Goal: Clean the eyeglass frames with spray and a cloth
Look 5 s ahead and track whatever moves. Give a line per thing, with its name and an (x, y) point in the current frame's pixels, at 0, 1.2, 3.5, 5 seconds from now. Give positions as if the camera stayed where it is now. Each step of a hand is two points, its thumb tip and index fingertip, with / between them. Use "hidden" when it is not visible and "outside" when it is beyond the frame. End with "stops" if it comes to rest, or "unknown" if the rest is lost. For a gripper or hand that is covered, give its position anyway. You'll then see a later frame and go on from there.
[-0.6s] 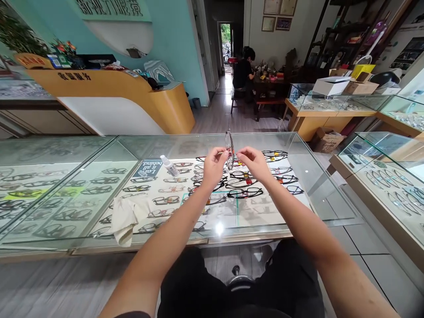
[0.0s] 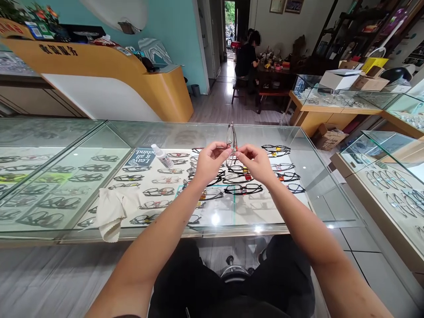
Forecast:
clear-framed eyeglasses: (232, 148) (240, 149) (268, 112) (230, 111)
small white spray bottle: (163, 157) (163, 157) hidden (212, 105)
right hand: (235, 153)/(238, 158) (250, 150)/(253, 133) (263, 122)/(255, 122) (227, 105)/(218, 119)

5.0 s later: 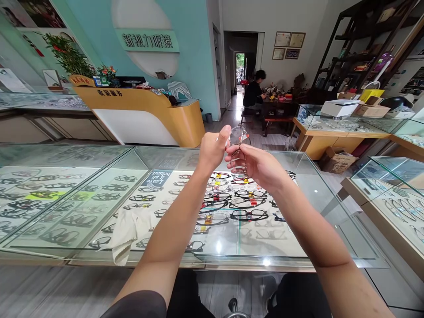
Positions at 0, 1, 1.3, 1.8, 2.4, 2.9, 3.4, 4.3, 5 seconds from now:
clear-framed eyeglasses: (239, 148) (255, 138) (258, 136) (260, 135) (261, 136) (261, 136) (260, 138) (268, 140) (264, 147)
small white spray bottle: (225, 141) (214, 135) (174, 151) (176, 171) (179, 174) stops
cream cleaning cloth: (131, 230) (131, 230) (131, 230) (131, 230) (131, 230) (131, 230) (102, 238) (150, 264) (251, 147)
left hand: (231, 123)/(226, 150) (205, 113)/(221, 143) (182, 150)/(179, 148) (184, 175)/(181, 172) (187, 177)/(183, 171) (130, 202)/(109, 202) (111, 210)/(104, 213) (183, 196)/(167, 210) (237, 122)/(233, 134)
right hand: (237, 144)/(229, 153) (258, 133)/(248, 136) (261, 130)/(250, 137) (262, 129)/(254, 137) (265, 133)/(254, 138) (266, 133)/(255, 138) (265, 135)/(254, 140) (272, 136)/(261, 144) (267, 145)/(253, 157)

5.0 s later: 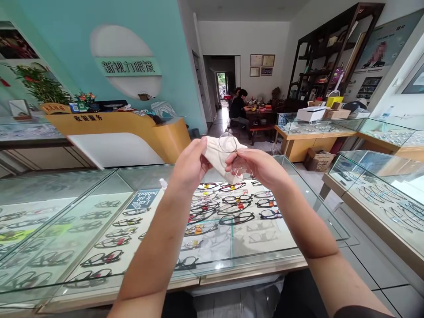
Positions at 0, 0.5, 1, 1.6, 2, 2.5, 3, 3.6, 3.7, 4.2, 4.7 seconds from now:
clear-framed eyeglasses: (233, 154) (226, 154) (224, 155) (223, 156) (224, 158) (227, 158) (225, 159) (230, 157) (228, 157) stops
cream cleaning cloth: (222, 155) (217, 147) (219, 145) (220, 150) (220, 154) (222, 153) (220, 153) (223, 154) (221, 154) (219, 160) (219, 160)
left hand: (211, 137)/(210, 146) (210, 140)/(209, 149) (210, 137)/(212, 148) (223, 146)/(224, 150) (225, 150)/(226, 155) (229, 154)/(227, 153) (225, 147)/(225, 153) (225, 152)/(226, 152) (228, 154)/(225, 152) (217, 150)/(222, 156) (218, 144)/(221, 156)
right hand: (235, 152)/(226, 163) (226, 153)/(219, 164) (224, 154)/(217, 165) (224, 155)/(221, 170) (224, 158)/(224, 173) (228, 156)/(226, 170) (225, 159)/(224, 175) (229, 156)/(226, 165) (227, 158)/(225, 167) stops

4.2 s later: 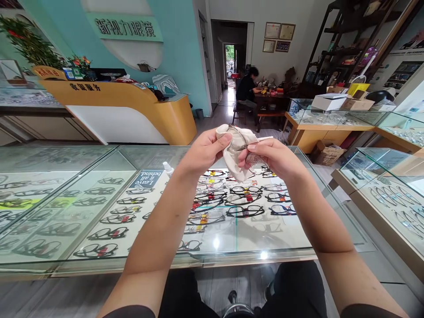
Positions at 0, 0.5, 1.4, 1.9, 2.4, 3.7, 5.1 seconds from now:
cream cleaning cloth: (237, 148) (237, 148) (239, 144) (237, 141) (235, 146) (233, 144) (237, 139)
left hand: (237, 135)/(238, 143) (238, 127)/(237, 143) (242, 136)/(240, 138) (233, 122)/(236, 137) (235, 124)/(235, 141) (232, 126)/(236, 138) (243, 135)/(237, 139)
right hand: (245, 148)/(239, 160) (245, 148)/(239, 160) (247, 145)/(241, 157) (244, 144)/(238, 158) (240, 144)/(238, 164) (243, 146)/(238, 165) (242, 149)/(241, 168)

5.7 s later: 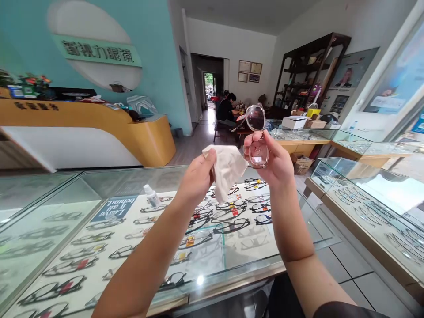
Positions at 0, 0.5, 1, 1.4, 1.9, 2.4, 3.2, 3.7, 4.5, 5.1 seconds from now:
clear-framed eyeglasses: (256, 136) (239, 146) (226, 147) (224, 148) (227, 146) (225, 146) (221, 142) (221, 145) (228, 144) (228, 146)
cream cleaning cloth: (226, 169) (230, 184) (219, 183) (218, 180) (221, 176) (218, 176) (218, 172) (217, 176) (224, 179) (223, 178)
left hand: (217, 147)/(226, 155) (226, 159)/(225, 177) (224, 154)/(227, 164) (224, 153)/(224, 161) (229, 159)/(229, 155) (227, 164)/(229, 164) (209, 146)/(216, 155) (214, 150)/(219, 153) (223, 157)/(228, 159) (217, 154)/(222, 161)
right hand: (262, 129)/(250, 143) (243, 142)/(231, 152) (225, 150)/(211, 155) (222, 153)/(205, 152) (225, 149)/(214, 149) (228, 147)/(218, 149) (221, 154)/(209, 145) (218, 153)/(206, 150) (228, 146)/(218, 148) (225, 152)/(216, 154)

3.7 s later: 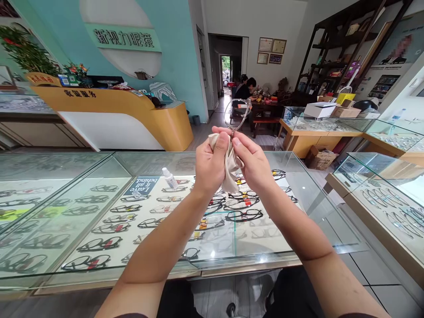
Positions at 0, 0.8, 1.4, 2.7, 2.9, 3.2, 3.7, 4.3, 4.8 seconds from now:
clear-framed eyeglasses: (235, 127) (243, 127) (244, 129) (241, 133) (247, 133) (259, 128) (244, 146) (247, 186) (273, 161)
cream cleaning cloth: (229, 163) (237, 166) (235, 165) (236, 173) (245, 172) (211, 186) (153, 219) (99, 250) (99, 250)
left hand: (227, 133)/(233, 138) (237, 142)/(242, 145) (230, 138)/(235, 146) (237, 142)/(239, 145) (238, 144)/(244, 149) (190, 169)/(198, 167) unknown
right hand: (232, 137)/(218, 132) (244, 129)/(232, 132) (240, 135)/(229, 137) (241, 138)/(234, 146) (245, 134)/(237, 139) (265, 121)/(253, 129) (246, 142)/(240, 155) (258, 183)/(259, 200) (285, 159)/(279, 170)

